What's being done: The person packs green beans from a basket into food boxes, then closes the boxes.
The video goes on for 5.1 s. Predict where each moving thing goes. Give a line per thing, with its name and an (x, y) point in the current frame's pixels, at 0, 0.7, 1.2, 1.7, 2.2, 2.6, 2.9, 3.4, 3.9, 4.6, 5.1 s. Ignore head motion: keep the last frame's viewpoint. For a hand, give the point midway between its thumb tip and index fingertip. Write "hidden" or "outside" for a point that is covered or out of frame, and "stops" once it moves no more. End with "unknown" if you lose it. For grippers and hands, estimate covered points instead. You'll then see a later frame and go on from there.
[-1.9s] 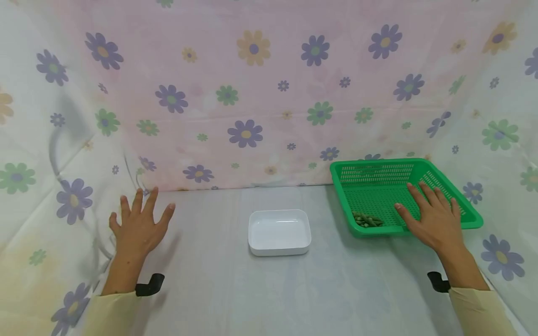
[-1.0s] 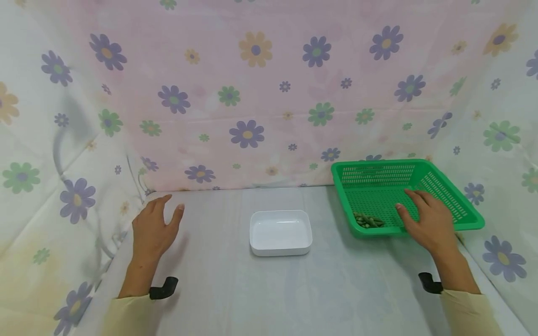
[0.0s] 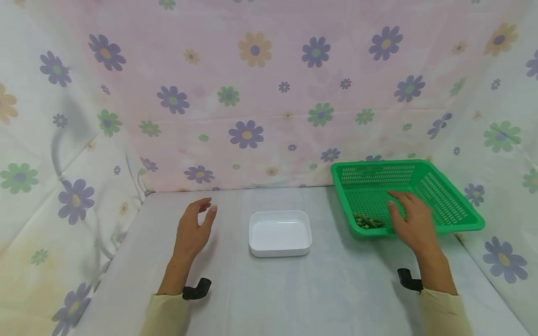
green bean: hidden hidden hidden hidden hidden hidden (374, 215) (376, 214) (375, 211) (358, 207) (331, 208)
left hand: (208, 203) (242, 218) (246, 226) (248, 228) unknown
right hand: (384, 197) (368, 203) (365, 215) (363, 220) (365, 222) (365, 219) (366, 213) (369, 208) (370, 203) (352, 195) (324, 194)

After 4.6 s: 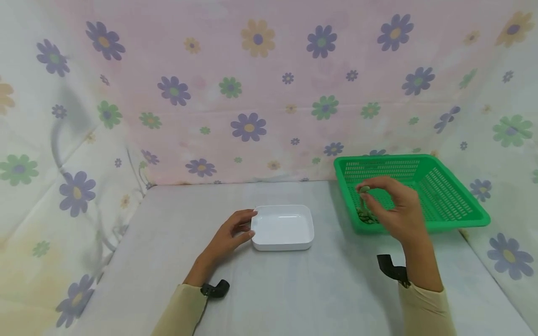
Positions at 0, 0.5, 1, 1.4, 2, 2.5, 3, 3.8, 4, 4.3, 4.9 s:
green bean: (362, 203) (335, 204) (310, 206) (301, 209) (290, 222) (282, 219) (281, 224) (283, 226) stops
right hand: (356, 191) (328, 190) (299, 192) (289, 195) (273, 209) (270, 218) (273, 224) (275, 225) (275, 225) (275, 222) (280, 214)

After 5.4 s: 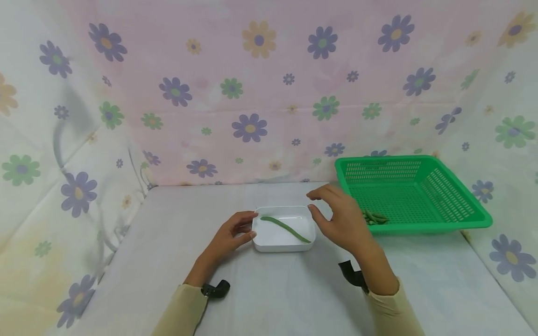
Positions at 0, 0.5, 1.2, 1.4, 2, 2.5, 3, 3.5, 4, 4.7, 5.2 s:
green bean: hidden hidden hidden hidden hidden hidden hidden hidden hidden (374, 195) (373, 184)
right hand: (304, 203) (343, 188) (371, 187) (377, 189) (372, 203) (366, 212) (364, 213) (364, 214) (366, 211) (367, 194) (367, 184)

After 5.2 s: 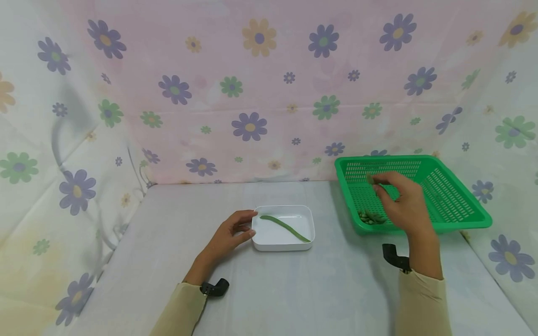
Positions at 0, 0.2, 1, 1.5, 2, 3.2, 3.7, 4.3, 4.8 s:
green bean: (373, 184) (373, 181) (347, 184) (319, 192) (301, 201) (285, 216) (284, 220) (283, 228) (283, 228)
right hand: (367, 184) (366, 181) (339, 184) (312, 192) (292, 202) (281, 218) (282, 223) stops

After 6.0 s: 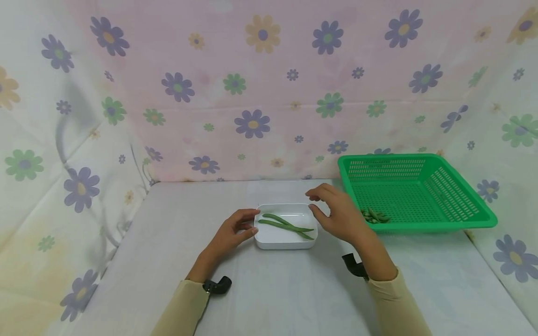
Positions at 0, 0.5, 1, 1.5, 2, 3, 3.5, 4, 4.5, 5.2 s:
right hand: (303, 202) (323, 192) (348, 182) (365, 182) (370, 191) (368, 211) (367, 212) (366, 214) (368, 213) (369, 211)

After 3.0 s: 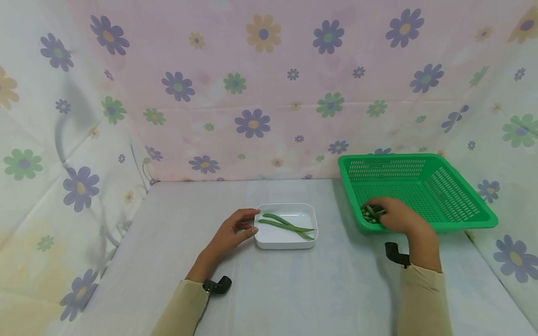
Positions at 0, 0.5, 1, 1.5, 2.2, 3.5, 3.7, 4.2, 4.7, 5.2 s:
green bean: hidden hidden hidden hidden hidden (374, 187) (372, 186) (359, 181) (345, 181) (318, 189)
right hand: (368, 211) (367, 212) (366, 214) (368, 213) (370, 211) (365, 192) (364, 191) (355, 185) (339, 184) (312, 191)

